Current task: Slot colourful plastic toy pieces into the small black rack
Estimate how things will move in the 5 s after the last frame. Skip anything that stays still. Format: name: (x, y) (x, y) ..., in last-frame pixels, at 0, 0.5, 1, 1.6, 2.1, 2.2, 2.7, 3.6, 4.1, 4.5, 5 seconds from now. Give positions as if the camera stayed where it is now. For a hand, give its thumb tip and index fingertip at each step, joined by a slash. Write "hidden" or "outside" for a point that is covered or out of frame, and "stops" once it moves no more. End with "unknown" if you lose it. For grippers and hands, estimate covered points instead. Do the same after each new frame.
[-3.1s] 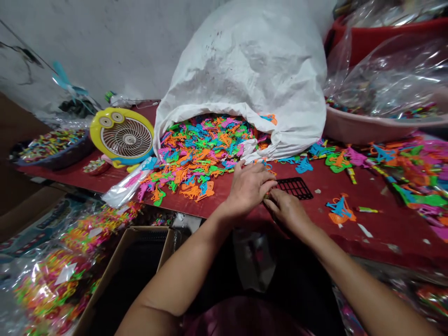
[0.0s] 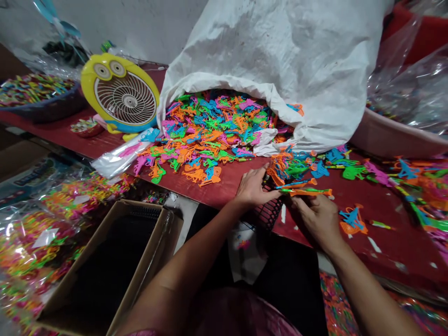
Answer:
small black plastic rack: (270, 203) (277, 199) (326, 203) (323, 206) (315, 194) (312, 187) (343, 182) (292, 199) (295, 198) (293, 197) (302, 205)
green and orange toy piece: (302, 190) (333, 185) (332, 183) (332, 182) (329, 182) (327, 181) (330, 184) (342, 185) stops
blue and orange toy piece: hidden hidden hidden hidden hidden hidden hidden (286, 175) (284, 174) (286, 172) (300, 157)
left hand: (281, 192)/(272, 174) (281, 187)/(276, 173) (290, 184)/(281, 160) (301, 174)/(293, 173) (298, 172)/(293, 168) (296, 168)/(290, 167) (296, 167)/(294, 155) (277, 208)/(272, 206) (283, 208)/(290, 196) (286, 207)/(289, 195) (284, 207)/(288, 192)
right hand: (294, 197)/(297, 207) (314, 194)/(313, 203) unknown

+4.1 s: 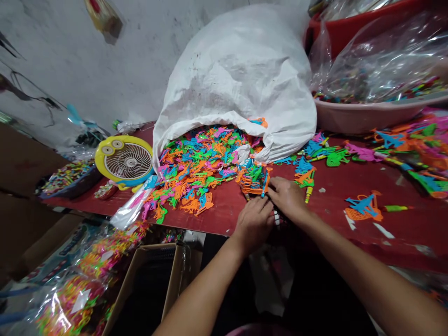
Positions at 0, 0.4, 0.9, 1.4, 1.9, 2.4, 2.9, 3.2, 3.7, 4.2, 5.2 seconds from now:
small black plastic rack: (266, 205) (264, 206) (274, 211) (275, 215) stops
blue and orange toy piece: (266, 182) (267, 180) (268, 165) (286, 182) (274, 196) (277, 203) (274, 197) (275, 193) (278, 189) (294, 176) (281, 211)
left hand: (273, 216)/(277, 202) (275, 214)/(276, 201) (275, 215)/(275, 199) (280, 203)/(277, 191) (283, 192)/(281, 189) (286, 203)/(287, 203) (285, 191)/(286, 187) (291, 190)/(287, 187) (291, 183)/(286, 172) (297, 209)/(295, 208) (290, 228)/(289, 229)
right hand: (268, 186)/(267, 190) (267, 187)/(269, 192) (272, 172)/(278, 179) (291, 194)/(295, 199) (288, 209)/(282, 208) (285, 217)/(280, 220) (285, 211)/(282, 214) (288, 212)/(279, 211) (286, 206)/(283, 213) (299, 201)/(295, 199) (290, 221)/(288, 225)

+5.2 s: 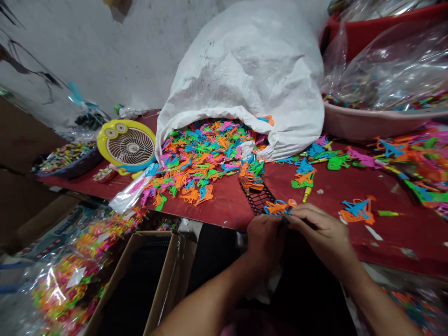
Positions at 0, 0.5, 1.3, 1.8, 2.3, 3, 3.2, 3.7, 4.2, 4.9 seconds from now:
small black plastic rack: (258, 198) (258, 198) (250, 207) (247, 205) (245, 204) (245, 206) (244, 205) (245, 207) (246, 205) (249, 200)
blue and orange toy piece: (279, 207) (285, 196) (284, 180) (284, 185) (281, 184) (277, 183) (276, 183) (273, 184) (276, 180) (271, 183)
left hand: (286, 225)/(285, 225) (283, 219)/(280, 217) (246, 190)/(248, 187) (244, 190)/(245, 187) (246, 190)/(246, 187) (246, 190)/(247, 187) (246, 190)/(247, 188) (246, 190)/(248, 188) (246, 190)/(248, 188) (253, 168)/(249, 162)
right hand: (288, 217)/(286, 221) (285, 211)/(288, 216) (285, 193)/(287, 194) (280, 199)/(289, 201) unknown

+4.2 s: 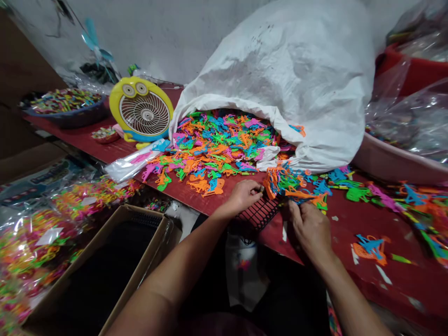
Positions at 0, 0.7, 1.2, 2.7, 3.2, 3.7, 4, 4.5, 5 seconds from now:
small black plastic rack: (260, 211) (269, 210) (270, 210) (265, 206) (262, 203) (262, 204) (260, 204) (262, 205) (276, 208)
blue and orange toy piece: (301, 195) (293, 196) (293, 197) (290, 200) (289, 195) (289, 193) (289, 191) (292, 192) hidden
left hand: (260, 194)/(262, 193) (283, 175)/(279, 168) (279, 178)/(279, 170) (271, 180)/(282, 186) (277, 177)/(275, 185) (283, 188)/(278, 186) (285, 188)/(280, 184) (279, 187)/(277, 184) (292, 195)/(274, 176)
right hand: (290, 204)/(296, 219) (291, 202)/(289, 208) (292, 204)/(289, 208) (294, 204)/(288, 210) (289, 200)/(289, 208) (286, 202)/(286, 207) (286, 199)/(285, 203) (293, 202)/(291, 214) (334, 195)/(337, 209)

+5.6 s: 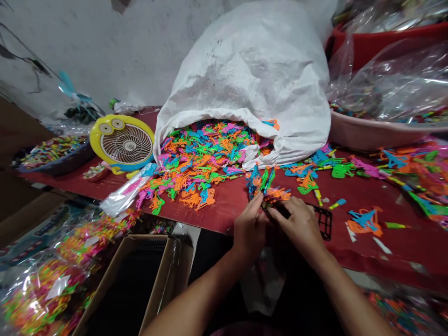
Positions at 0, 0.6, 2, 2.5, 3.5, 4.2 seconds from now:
small black plastic rack: (298, 215) (292, 210) (297, 206) (288, 213) (249, 206) (253, 197)
green and orange toy piece: (309, 184) (309, 184) (309, 184) (309, 184) (309, 184) (326, 178)
left hand: (265, 214)/(266, 196) (267, 207)/(254, 180) (275, 212)/(247, 178) (268, 197)/(242, 170) (252, 188)/(256, 181) (248, 186)/(250, 186)
right hand: (271, 205)/(273, 203) (269, 206)/(267, 201) (276, 210)/(289, 182) (266, 227)/(273, 194) (331, 188)/(328, 190) (328, 192)/(328, 188)

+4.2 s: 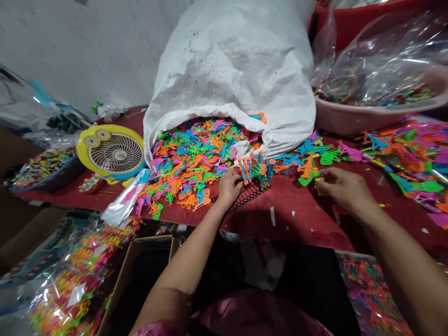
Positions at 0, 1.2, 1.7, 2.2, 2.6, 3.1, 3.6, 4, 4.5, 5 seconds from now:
small black plastic rack: (247, 192) (244, 197) (246, 196) (267, 211) (264, 206) (281, 199) (283, 197) (280, 193) (280, 190) (283, 188)
green and orange toy piece: (309, 173) (280, 189) (321, 178) (311, 168) stops
left hand: (242, 182)/(244, 182) (243, 183)/(245, 184) (243, 184)/(245, 184) (250, 201)/(249, 199) (250, 189)/(244, 168) (255, 198)/(245, 193) (256, 199)/(250, 196) (257, 197)/(250, 197) (261, 202)/(251, 197) (261, 202)/(252, 199)
right hand: (315, 181)/(315, 177) (261, 201)/(269, 209) (293, 193)/(301, 200) unknown

